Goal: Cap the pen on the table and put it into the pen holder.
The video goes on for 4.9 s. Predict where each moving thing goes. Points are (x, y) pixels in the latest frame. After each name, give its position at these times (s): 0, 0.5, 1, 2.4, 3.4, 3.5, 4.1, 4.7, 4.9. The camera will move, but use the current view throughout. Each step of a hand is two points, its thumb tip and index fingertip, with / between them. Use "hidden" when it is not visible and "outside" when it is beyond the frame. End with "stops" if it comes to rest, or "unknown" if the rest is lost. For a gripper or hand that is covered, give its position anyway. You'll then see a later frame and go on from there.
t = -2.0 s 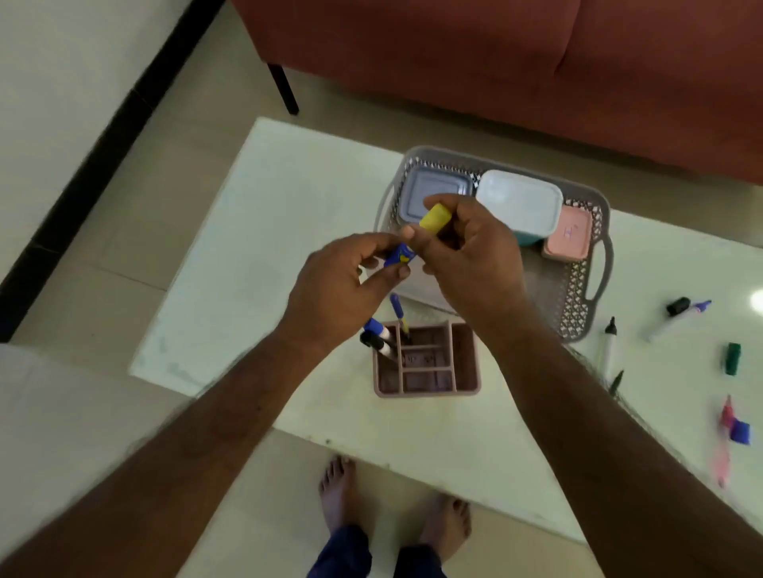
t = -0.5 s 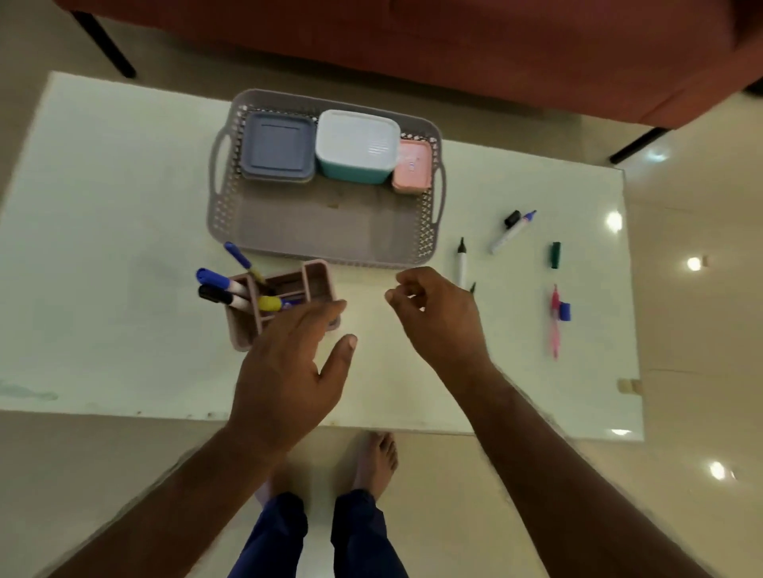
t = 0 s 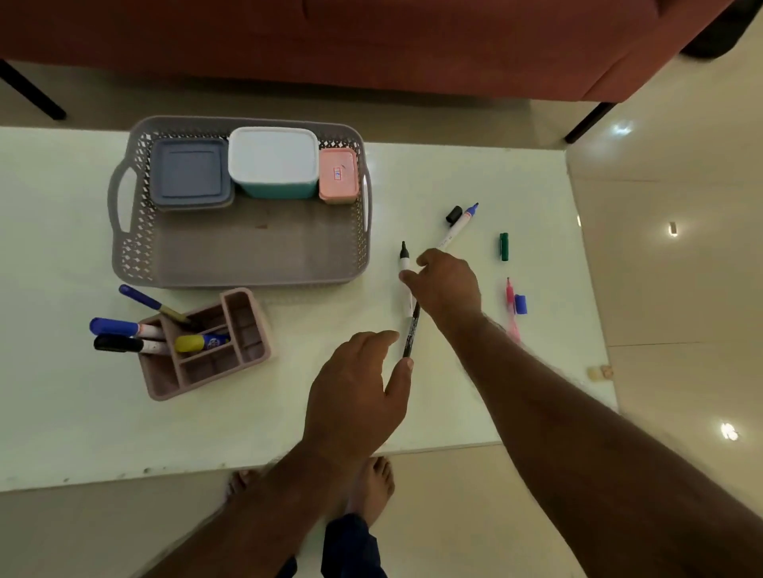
white marker with black tip: (405, 274) (410, 266) (401, 284) (359, 301) (257, 274) (231, 267) (112, 341) (144, 366) (152, 367)
black marker cap: (454, 214) (454, 214) (455, 213) (376, 269) (265, 230) (239, 225) (108, 298) (124, 355) (128, 358)
left hand: (409, 358)/(394, 333) (414, 302)/(388, 285) (408, 300)/(400, 304) (360, 314)/(354, 309) (263, 292)/(263, 276) (233, 284)/(232, 269) (140, 380)/(105, 368) (165, 403)/(123, 383) (177, 418)/(149, 396)
right hand: (405, 269)/(420, 260) (408, 255)/(416, 261) (455, 222)/(458, 222) (383, 270)/(377, 253) (253, 264)/(243, 203) (222, 257)/(219, 208) (96, 334)/(96, 305) (148, 370)/(142, 354) (172, 349)/(173, 333)

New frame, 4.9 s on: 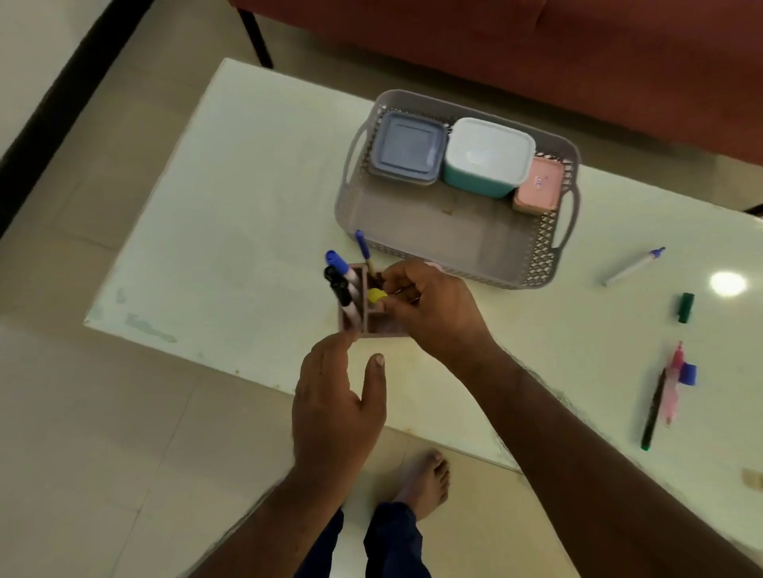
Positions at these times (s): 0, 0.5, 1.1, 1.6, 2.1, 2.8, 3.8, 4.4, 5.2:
white marker with blue tip: (634, 267) (634, 267) (604, 207) (610, 223) (593, 314) (575, 340) (520, 306) (364, 295) (354, 314)
blue marker cap: (688, 374) (688, 374) (688, 374) (688, 374) (689, 369) (644, 320) (551, 283) (371, 257) (354, 299)
left hand: (376, 359)/(355, 332) (596, 425)/(578, 387) (603, 236)/(597, 217) (599, 243)/(601, 223) (603, 333)/(599, 312) (581, 352)/(577, 336) (529, 310)/(532, 311) (322, 276)/(295, 250) (341, 281)/(348, 233)
right hand: (382, 299)/(384, 285) (659, 348)/(655, 349) (727, 355)/(722, 353) (739, 364)/(739, 357) (701, 376)/(693, 366) (647, 329)/(655, 310) (548, 289)/(553, 270) (362, 278)/(367, 255) (358, 308)/(363, 295)

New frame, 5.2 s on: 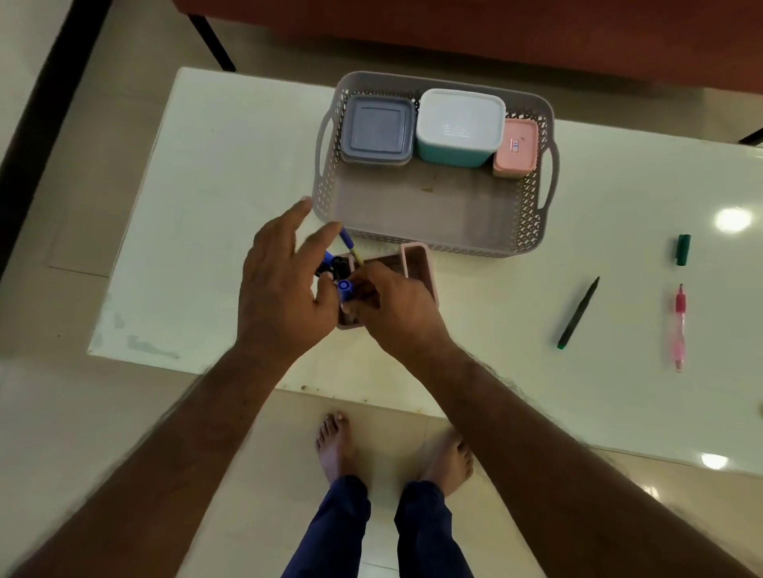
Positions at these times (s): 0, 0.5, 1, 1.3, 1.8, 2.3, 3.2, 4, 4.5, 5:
blue marker cap: (345, 290) (337, 303) stops
thin black pen with green end: (578, 313) (578, 313) (578, 313) (527, 248) (506, 263) (554, 271) (511, 235) (458, 220) (383, 222) (359, 255)
green pen cap: (682, 249) (682, 249) (682, 249) (682, 249) (682, 249) (646, 227) (558, 175) (484, 184) (385, 171) (348, 231)
left hand: (328, 273)/(327, 224) (314, 298)/(322, 262) (477, 277)/(467, 249) (536, 269)/(531, 255) (513, 313)/(513, 298) (556, 292)/(562, 268) (528, 252)/(523, 240) (465, 219)/(466, 221) (387, 202)/(364, 176) (341, 241)/(333, 208)
right hand: (350, 298)/(353, 285) (405, 277)/(405, 277) (533, 276)/(537, 270) (539, 268)/(540, 257) (625, 263)/(622, 256) (673, 252)/(669, 252) (575, 172)/(571, 153) (493, 179)/(493, 157) (383, 193)/(383, 172) (359, 239)/(353, 223)

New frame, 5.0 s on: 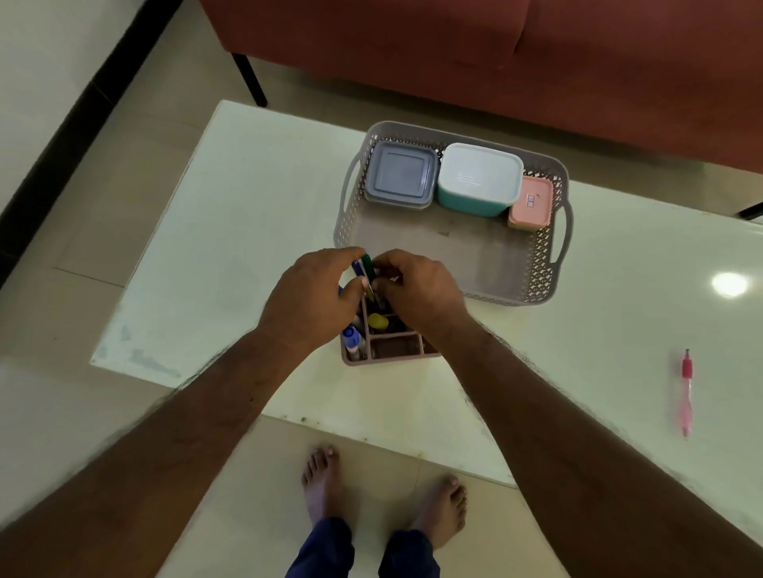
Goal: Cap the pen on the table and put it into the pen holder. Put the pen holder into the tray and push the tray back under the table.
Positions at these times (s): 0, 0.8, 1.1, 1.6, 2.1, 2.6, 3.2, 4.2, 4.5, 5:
blue glue stick with yellow cap: (379, 322) (379, 322) (379, 322) (379, 322) (379, 322) (379, 322) (379, 322) (383, 307) (412, 236) (448, 218)
white marker with black tip: (352, 329) (352, 329) (352, 329) (352, 329) hidden hidden hidden (344, 309) (370, 234) (419, 212)
black marker cap: (337, 320) (337, 320) (337, 320) (337, 320) hidden hidden hidden (336, 293) (361, 215) (416, 195)
white marker with blue tip: (354, 346) (354, 346) (354, 346) (354, 346) (354, 346) (354, 346) (354, 346) (357, 331) (382, 259) (426, 228)
blue marker cap: (351, 337) (351, 337) (351, 337) (351, 337) (351, 337) (351, 337) (351, 337) (363, 326) (391, 250) (433, 220)
thin black pen with green end: (376, 291) (381, 299) (381, 299) (381, 299) (381, 299) (381, 299) (381, 299) (385, 280) (417, 206) (453, 201)
green pen cap: (368, 267) (375, 276) (375, 276) (375, 276) (375, 276) (375, 276) (375, 276) (388, 250) (420, 171) (460, 173)
pink pen: (687, 393) (693, 386) (696, 384) (688, 353) (518, 250) (403, 281) (403, 279) (422, 269) (459, 193) (486, 192)
pink compartment pen holder: (391, 333) (391, 333) (391, 333) (391, 333) (391, 333) (391, 333) (391, 333) (395, 313) (430, 240) (456, 229)
left hand: (363, 277)/(358, 245) (585, 344)/(580, 308) (630, 419)/(631, 380) (628, 409)/(622, 366) (458, 288)/(437, 238) (388, 307)/(356, 250) (374, 303)/(333, 239) (331, 315)/(344, 302) (364, 244)/(377, 227) (411, 223)/(421, 219)
right hand: (379, 276)/(374, 260) (669, 352)/(667, 340) (693, 410)/(699, 397) (699, 379)/(692, 362) (520, 254)/(546, 236) (403, 275)/(385, 243) (425, 282)/(433, 254) (452, 323)/(440, 311) (490, 261)/(480, 238) (497, 248)/(485, 241)

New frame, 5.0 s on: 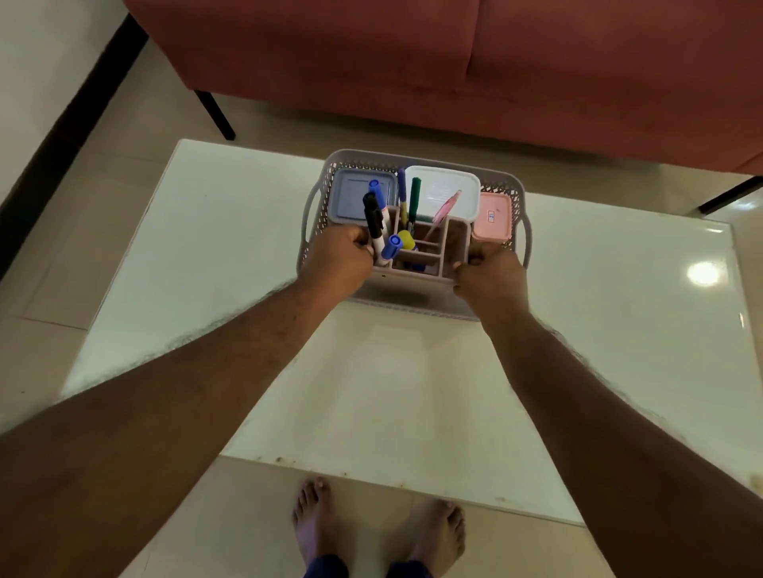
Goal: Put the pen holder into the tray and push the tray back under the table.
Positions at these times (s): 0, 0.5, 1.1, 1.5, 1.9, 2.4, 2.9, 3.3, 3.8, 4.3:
blue glue stick with yellow cap: (408, 242) (403, 248) (403, 248) (403, 247) (388, 260) (297, 385) outside outside (237, 502) (263, 426)
white marker with black tip: (378, 238) (372, 243) (372, 243) (373, 243) (353, 259) (248, 392) outside outside (209, 506) (240, 426)
black marker cap: (373, 222) (368, 229) (368, 229) (368, 229) (347, 245) (237, 373) outside outside (206, 492) (239, 415)
white marker with blue tip: (386, 254) (380, 260) (380, 260) (380, 261) (363, 279) (256, 422) outside outside (215, 522) (245, 437)
blue marker cap: (392, 245) (384, 250) (384, 250) (385, 252) (367, 271) (256, 416) outside outside (214, 520) (246, 433)
thin black pen with green end: (411, 224) (407, 229) (407, 229) (407, 228) (392, 237) (302, 350) outside outside (242, 484) hidden
green pen cap: (415, 197) (409, 204) (409, 204) (409, 204) (392, 210) (298, 318) (210, 573) outside (240, 465) hidden
pink pen: (442, 213) (436, 221) (436, 221) (436, 221) (425, 226) (344, 335) outside outside (266, 472) hidden
pink compartment pen holder: (416, 251) (412, 259) (412, 259) (411, 257) (398, 267) (306, 391) outside outside (242, 508) (268, 438)
gray perforated tray with handles: (415, 235) (415, 235) (415, 235) (414, 233) (399, 241) (312, 355) outside outside (249, 486) (272, 430)
left hand: (370, 250)/(380, 245) (352, 250)/(362, 245) (321, 211)/(291, 190) (316, 226)/(316, 228) (285, 239)/(291, 239) (165, 355)/(178, 346) outside outside (164, 500)/(174, 481) (209, 417)/(210, 397)
right hand: (457, 268)/(445, 262) (480, 258)/(477, 261) (510, 249)/(549, 238) (518, 277)/(515, 254) (512, 281)/(507, 259) (454, 398)/(450, 366) outside outside (316, 518)/(321, 496) (336, 446)/(337, 430)

